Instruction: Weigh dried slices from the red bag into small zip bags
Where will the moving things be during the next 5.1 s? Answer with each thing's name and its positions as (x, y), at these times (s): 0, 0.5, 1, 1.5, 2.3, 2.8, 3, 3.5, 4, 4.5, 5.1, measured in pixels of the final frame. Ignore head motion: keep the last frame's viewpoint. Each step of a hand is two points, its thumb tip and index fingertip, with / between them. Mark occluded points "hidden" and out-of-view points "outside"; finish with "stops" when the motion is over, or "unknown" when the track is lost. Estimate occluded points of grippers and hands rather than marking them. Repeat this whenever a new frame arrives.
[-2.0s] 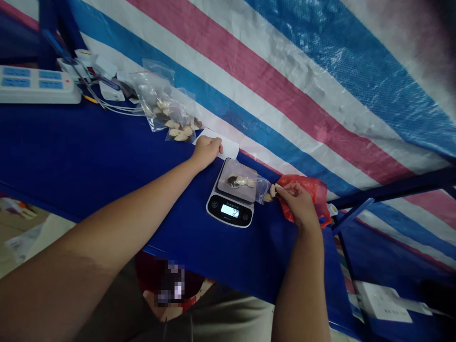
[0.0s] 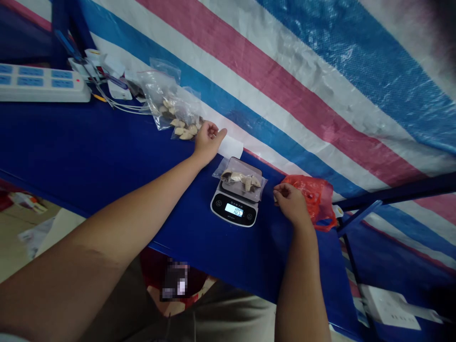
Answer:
clear zip bag for dried slices: (241, 179) (241, 179) (241, 179) (241, 179) (241, 179) (240, 178) (241, 177) (258, 169) (255, 180) stops
left hand: (223, 128)/(219, 131) (212, 122)/(218, 139) (214, 125)/(214, 143) (223, 128)/(212, 134) (224, 141)/(217, 144) stops
right hand: (274, 192)/(274, 190) (274, 191)/(273, 191) (273, 192)/(272, 191) (272, 192)/(271, 191) (275, 189)/(272, 188) (261, 180)/(262, 190) (262, 175)/(263, 183) (281, 163)/(286, 176) (278, 181)/(274, 189) (280, 181)/(274, 187) (278, 183)/(277, 184)

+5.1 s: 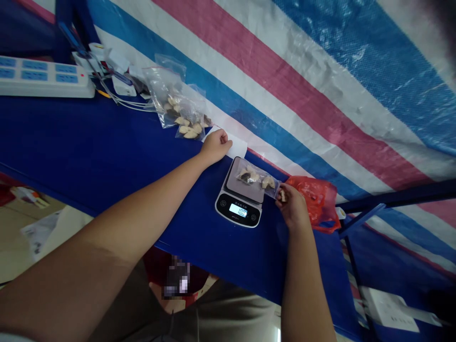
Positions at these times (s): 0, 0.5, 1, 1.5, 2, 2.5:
clear zip bag for dried slices: (257, 180) (258, 179) (257, 180) (252, 179) (271, 192) (229, 191)
left hand: (229, 144)/(225, 143) (229, 144)/(226, 143) (229, 144)/(226, 144) (239, 150)/(234, 150) (260, 206)/(285, 188) (239, 167)/(240, 166)
right hand: (283, 184)/(281, 185) (283, 185)/(280, 187) (280, 180)/(276, 190) (270, 184)/(265, 188) (265, 201)/(261, 203) (288, 182)/(282, 187)

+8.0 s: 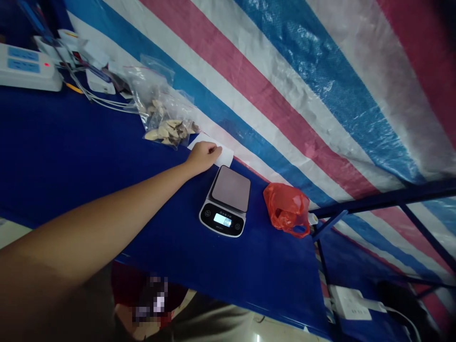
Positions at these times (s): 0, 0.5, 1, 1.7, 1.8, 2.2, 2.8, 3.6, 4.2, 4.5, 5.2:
red plastic bag: (287, 208) (287, 208) (287, 208) (282, 204) (282, 204) (273, 200) stops
left hand: (219, 148)/(209, 158) (219, 148)/(209, 158) (219, 148)/(208, 157) (219, 149)/(206, 158) (219, 149)/(206, 158) (219, 150)/(207, 158) (220, 150)/(214, 145) (219, 150)/(205, 155) (221, 145)/(204, 153) (221, 149)/(206, 157) (194, 123)/(184, 97)

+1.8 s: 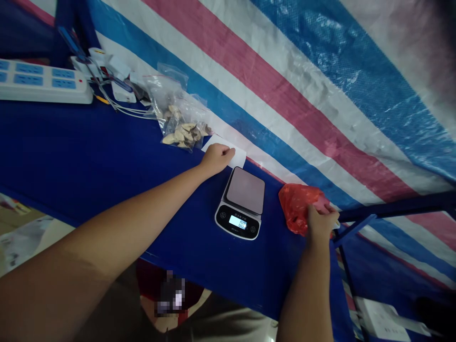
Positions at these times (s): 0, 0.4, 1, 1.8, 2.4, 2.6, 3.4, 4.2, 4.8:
clear zip bag for dried slices: (183, 128) (183, 128) (183, 128) (183, 128) (183, 128) (183, 128) (187, 133) (233, 153) (298, 196)
red plastic bag: (301, 206) (291, 202) (291, 206) (291, 206) (290, 206) (290, 205) (290, 205) (291, 208) (319, 221)
left hand: (234, 151)/(222, 160) (234, 151)/(222, 160) (235, 152)/(229, 147) (234, 151)/(221, 157) (236, 147)/(219, 156) (236, 150)/(221, 159) (209, 125)/(199, 101) (270, 132)/(255, 130) (307, 155)/(301, 158)
right hand: (307, 204)/(324, 206) (303, 191)/(321, 186) (313, 197)/(326, 213) (307, 198)/(313, 211) (306, 197)/(307, 208) (306, 199)/(301, 206) (308, 196)/(299, 203) (324, 196)/(311, 197) (313, 199)/(302, 184)

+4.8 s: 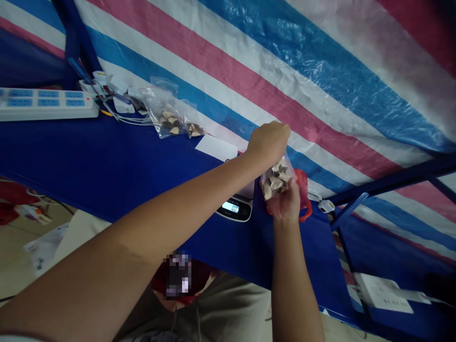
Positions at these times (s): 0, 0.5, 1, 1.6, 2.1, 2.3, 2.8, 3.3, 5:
clear zip bag for dried slices: (276, 175) (344, 180) (331, 177) (316, 196) (303, 176) (301, 184) (294, 184) (291, 187) hidden
red plastic bag: (298, 195) (293, 197) (286, 191) (275, 187) (269, 188) (268, 185) (274, 199) (275, 204) (274, 198)
left hand: (284, 139)/(280, 143) (290, 195)/(304, 181) (283, 167)/(286, 167) (290, 163)/(294, 151) (297, 162)/(299, 150) (292, 155)/(293, 145) (297, 172)/(300, 158) (283, 180)/(289, 179) (303, 161)/(303, 151)
right hand: (290, 175)/(283, 165) (350, 190)/(344, 187) (330, 187)/(332, 183) (311, 203)/(329, 193) (300, 181)/(305, 167) (298, 191)/(299, 182) (287, 189)/(288, 179) (286, 193)/(285, 182) unknown

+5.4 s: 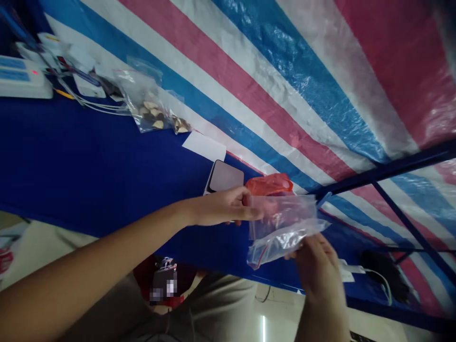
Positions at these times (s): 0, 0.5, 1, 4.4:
clear zip bag for dried slices: (285, 226) (161, 189) (148, 177) (176, 164)
left hand: (264, 219)/(258, 199) (143, 181)/(134, 167) (114, 171)/(122, 169) (244, 168)/(226, 183)
right hand: (300, 229)/(298, 235) (194, 186)/(198, 184) (92, 207)/(123, 174) unknown

